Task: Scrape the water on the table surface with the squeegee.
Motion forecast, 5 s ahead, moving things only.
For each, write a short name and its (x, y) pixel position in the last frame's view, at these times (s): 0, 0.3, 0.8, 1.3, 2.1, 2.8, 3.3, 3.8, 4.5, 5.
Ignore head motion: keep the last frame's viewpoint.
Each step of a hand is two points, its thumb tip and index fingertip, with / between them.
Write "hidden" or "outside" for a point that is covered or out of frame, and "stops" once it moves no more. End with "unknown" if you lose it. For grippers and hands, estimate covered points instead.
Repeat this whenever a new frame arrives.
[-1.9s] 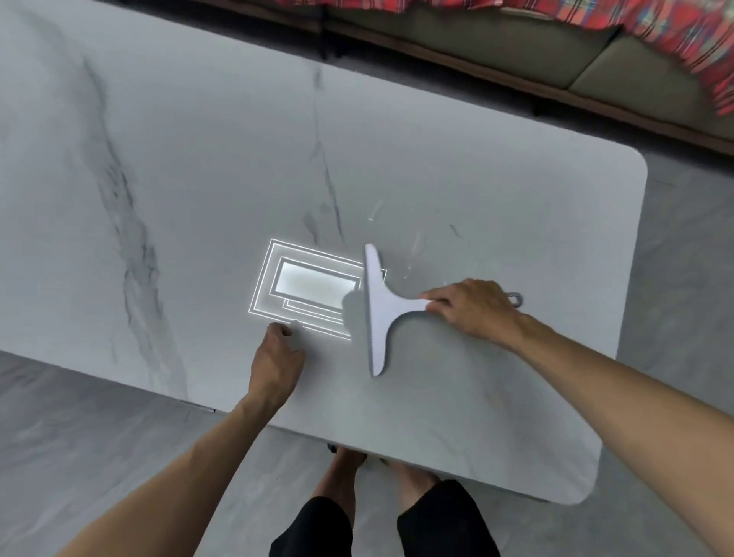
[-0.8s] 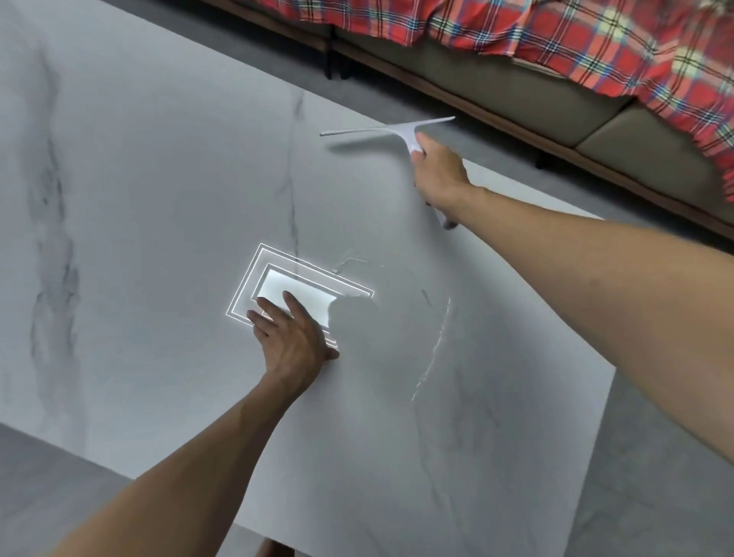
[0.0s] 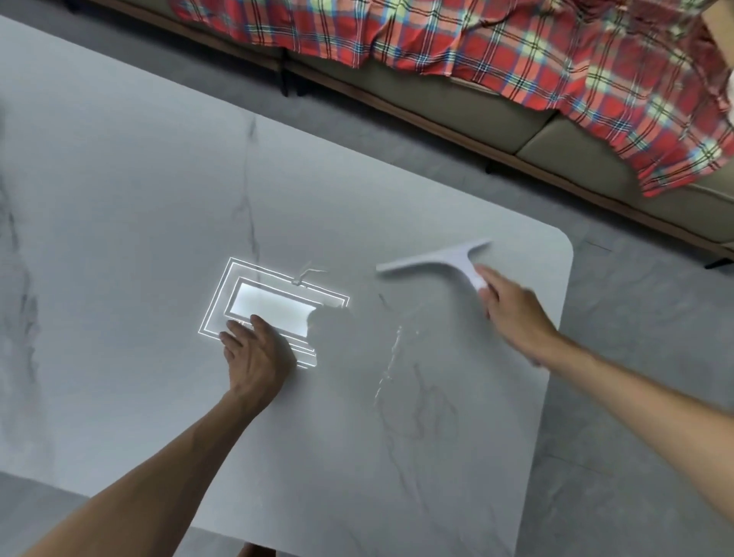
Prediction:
white squeegee: (461, 261) (364, 175) (359, 290) (486, 219) (546, 247) (561, 329) (550, 296) (533, 386) outside (381, 501)
left hand: (277, 351)/(247, 321) (268, 352)/(245, 327) (262, 350)/(254, 346) (343, 359)/(330, 313) (350, 348)/(336, 309) unknown
right hand: (473, 270)/(463, 257) (369, 183)/(355, 174) (403, 312)/(384, 289) (497, 230)/(489, 213) (553, 255)/(544, 252) (568, 326)/(555, 330) (551, 325)/(539, 319) (535, 398)/(530, 388) outside/(210, 543) (423, 520)/(407, 492)

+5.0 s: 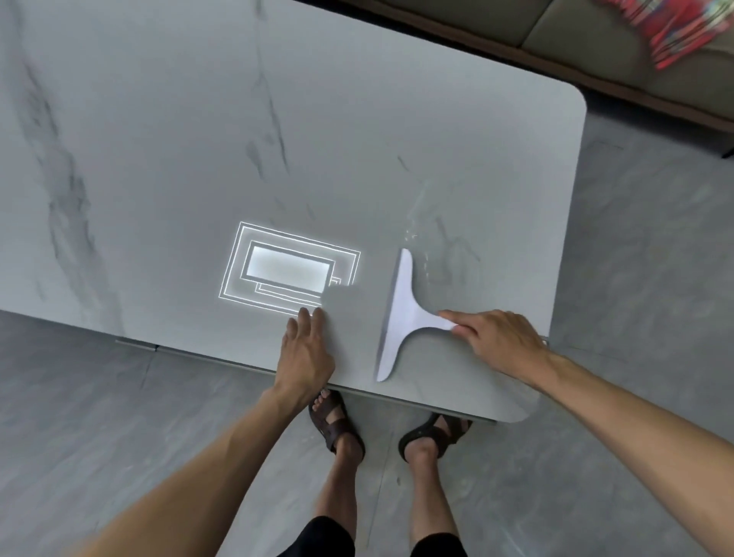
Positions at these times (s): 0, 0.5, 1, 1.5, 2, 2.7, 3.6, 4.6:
white squeegee: (419, 318) (485, 336) (320, 353) (471, 232) (538, 160) (476, 114) (583, 113) (570, 192)
left hand: (319, 360)/(322, 317) (333, 348)/(333, 316) (288, 343)/(269, 319) (414, 295)/(401, 277) (445, 265)/(416, 244) (439, 261)/(407, 246) (429, 267)/(409, 262) (421, 349)/(410, 314)
right hand: (459, 324)/(441, 309) (522, 342)/(502, 323) (345, 336)/(332, 329) (503, 227)/(484, 225) (569, 154)/(553, 156) (502, 129)/(484, 117) (589, 137)/(574, 141) (577, 213)/(566, 208)

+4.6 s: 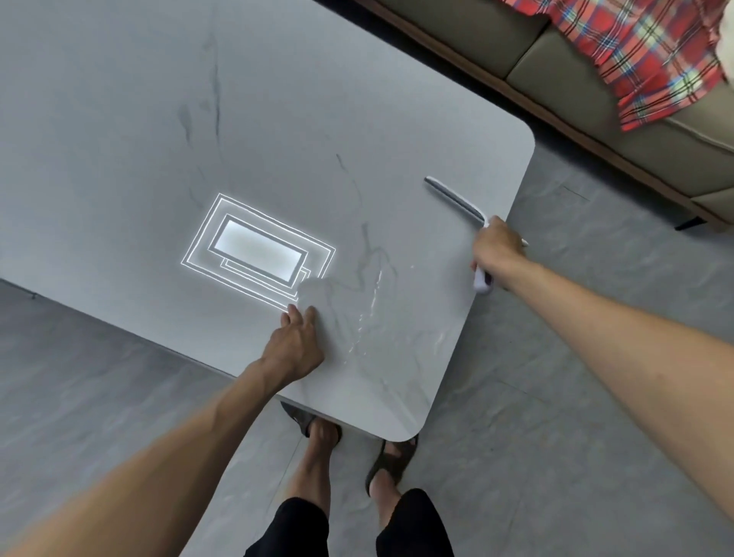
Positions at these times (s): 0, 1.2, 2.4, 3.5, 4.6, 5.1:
white squeegee: (485, 223) (304, 426) (452, 380) (547, 361) (379, 318) (513, 330)
left hand: (310, 350)/(312, 313) (264, 429)/(247, 390) (351, 419)/(335, 383) (403, 405)/(399, 381) (338, 377)/(327, 354) (414, 393)/(398, 368)
right hand: (486, 245)/(481, 238) (330, 416)/(317, 399) (478, 378)/(469, 369) (573, 353)/(577, 351) (413, 314)/(417, 320) (542, 334)/(553, 348)

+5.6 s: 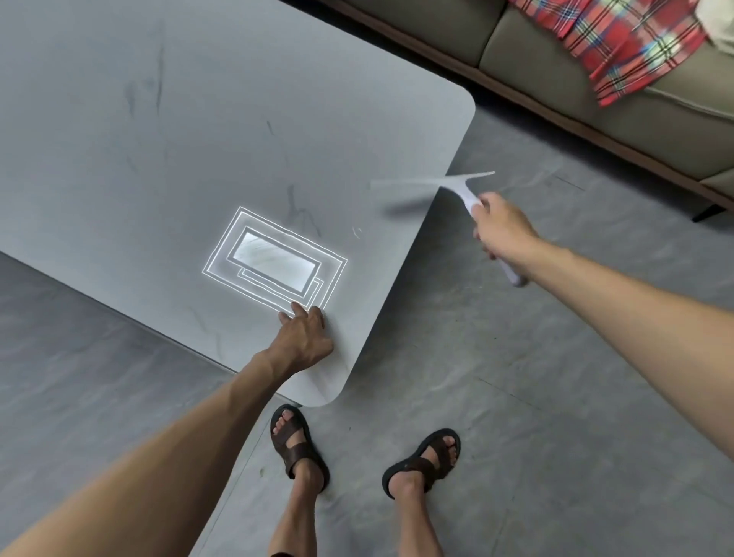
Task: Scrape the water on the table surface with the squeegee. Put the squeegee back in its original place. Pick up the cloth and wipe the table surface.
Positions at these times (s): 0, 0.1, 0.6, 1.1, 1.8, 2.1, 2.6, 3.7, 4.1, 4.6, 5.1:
white squeegee: (461, 188) (448, 172) (398, 219) (401, 217) (379, 253) (353, 295) outside outside outside outside outside
left hand: (319, 345)/(314, 329) (318, 345)/(314, 329) (317, 349)/(315, 332) (315, 351)/(314, 335) (272, 351)/(277, 343) (226, 401)/(233, 391) outside outside outside outside outside
right hand: (473, 198)/(466, 207) (453, 178)/(441, 189) (410, 244)/(403, 230) (405, 235)/(400, 236) (383, 269)/(375, 284) (352, 317)/(346, 335) outside outside outside outside outside

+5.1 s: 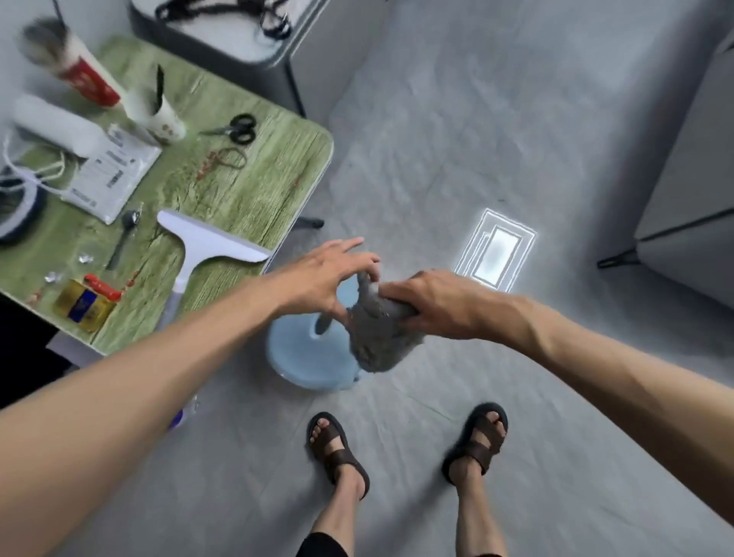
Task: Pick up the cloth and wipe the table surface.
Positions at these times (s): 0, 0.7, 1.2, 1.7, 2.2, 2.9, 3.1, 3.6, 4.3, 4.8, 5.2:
gray cloth: (378, 322) outside outside outside outside (720, 242) outside outside outside outside (641, 204)
left hand: (355, 328)/(379, 279) outside outside outside outside outside outside outside outside outside outside
right hand: (399, 321)/(398, 308) outside outside outside outside outside outside outside outside outside outside

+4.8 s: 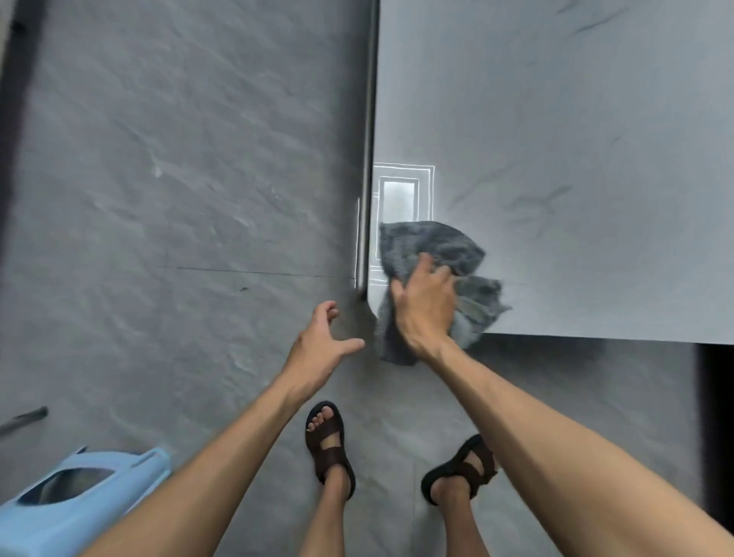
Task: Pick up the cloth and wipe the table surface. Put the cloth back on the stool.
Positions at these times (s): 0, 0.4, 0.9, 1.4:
gray cloth: (437, 287) (223, 348) outside outside
left hand: (363, 340)/(334, 303) (207, 384)/(184, 363) outside outside
right hand: (398, 276)/(427, 262) (235, 314)/(247, 309) outside outside

